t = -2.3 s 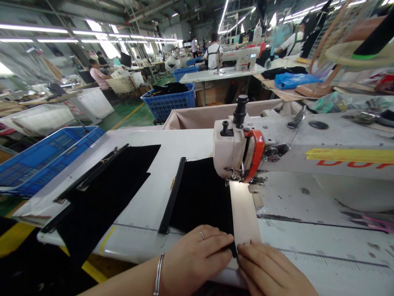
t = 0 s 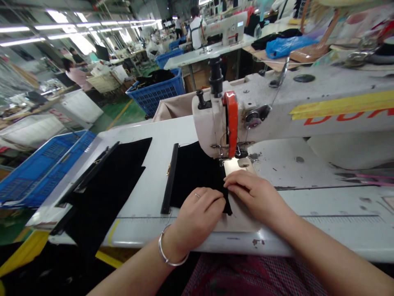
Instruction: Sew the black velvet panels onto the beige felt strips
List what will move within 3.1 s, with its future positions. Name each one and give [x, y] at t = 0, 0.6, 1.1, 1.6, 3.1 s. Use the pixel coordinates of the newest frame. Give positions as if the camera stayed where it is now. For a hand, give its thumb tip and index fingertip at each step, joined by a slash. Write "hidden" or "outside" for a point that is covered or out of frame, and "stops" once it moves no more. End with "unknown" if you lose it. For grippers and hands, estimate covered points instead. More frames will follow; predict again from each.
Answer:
black velvet panel with zipper: [196, 175] [196, 178] [194, 176] [193, 165] [190, 140]
beige felt strip: [239, 206] [240, 189] [238, 187] [235, 178] [233, 164]
left hand: [226, 213]/[229, 204] [223, 227]/[232, 221] [220, 226]/[231, 224] [218, 209]/[227, 208] [214, 166]/[219, 168]
right hand: [232, 187]/[225, 188] [253, 232]/[237, 222] [252, 231]/[233, 219] [245, 217]/[227, 204] [232, 181]/[223, 170]

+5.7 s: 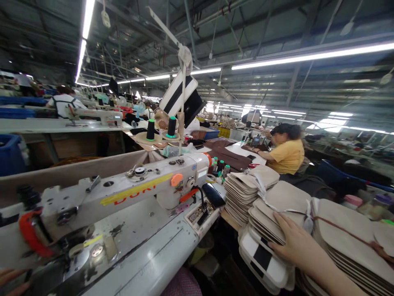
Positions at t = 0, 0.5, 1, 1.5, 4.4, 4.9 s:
stack of beige felt pieces: [268, 243] [268, 243] [268, 243] [276, 234] [272, 238] [270, 242]
right hand: [275, 241]/[275, 213] [280, 256]/[274, 218] [284, 249]/[273, 219] [296, 235]/[285, 221] [317, 255]/[304, 247] unknown

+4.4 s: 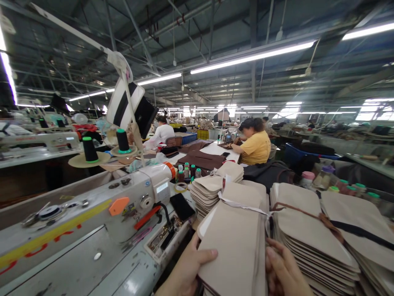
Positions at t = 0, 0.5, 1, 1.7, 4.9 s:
stack of beige felt pieces: [237, 243] [233, 250] [228, 259] [148, 240] outside

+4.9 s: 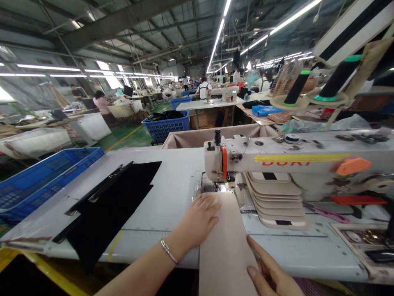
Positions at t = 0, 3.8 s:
beige felt strip: [225, 247] [222, 236]
left hand: [218, 219]/[224, 205] [217, 204]/[223, 196]
right hand: [250, 265]/[248, 238] [245, 239]/[228, 227]

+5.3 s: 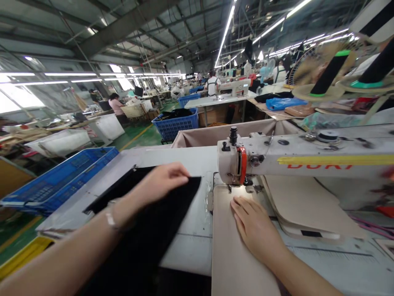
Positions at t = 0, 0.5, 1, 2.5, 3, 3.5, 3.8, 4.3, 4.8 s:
beige felt strip: [237, 247] [251, 245] [252, 245] [253, 243] [250, 227] [246, 212] [244, 202] [241, 194] [241, 192]
black velvet panel with zipper: [148, 230] [213, 241] [215, 243] [205, 228] [207, 216] [208, 197] [208, 183] [207, 169] [206, 166]
left hand: [196, 188]/[197, 188] [224, 193]/[224, 194] [227, 199]/[229, 197] [230, 265]/[244, 241] [237, 271]/[245, 254] [232, 243]/[240, 239] [229, 222]/[236, 218] [227, 198]/[231, 199] [225, 194]/[231, 194]

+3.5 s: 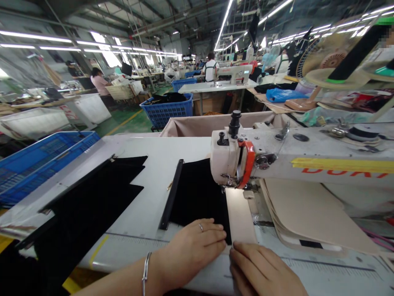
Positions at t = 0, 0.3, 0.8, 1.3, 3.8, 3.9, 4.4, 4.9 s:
beige felt strip: [240, 218] [238, 206] [235, 194] [234, 192] hidden hidden hidden hidden
black velvet panel with zipper: [197, 196] [198, 180] [197, 163] [196, 160] hidden hidden hidden hidden
beige felt strip: [311, 211] [311, 211] [311, 211] [311, 211] [241, 263] [236, 261] [235, 253] [229, 253]
left hand: [221, 257]/[231, 250] [219, 228]/[227, 223] [218, 199]/[223, 199] [216, 193]/[223, 193] [225, 229]/[230, 211] [224, 223]/[229, 206] [220, 211]/[229, 201] [213, 210]/[222, 199]

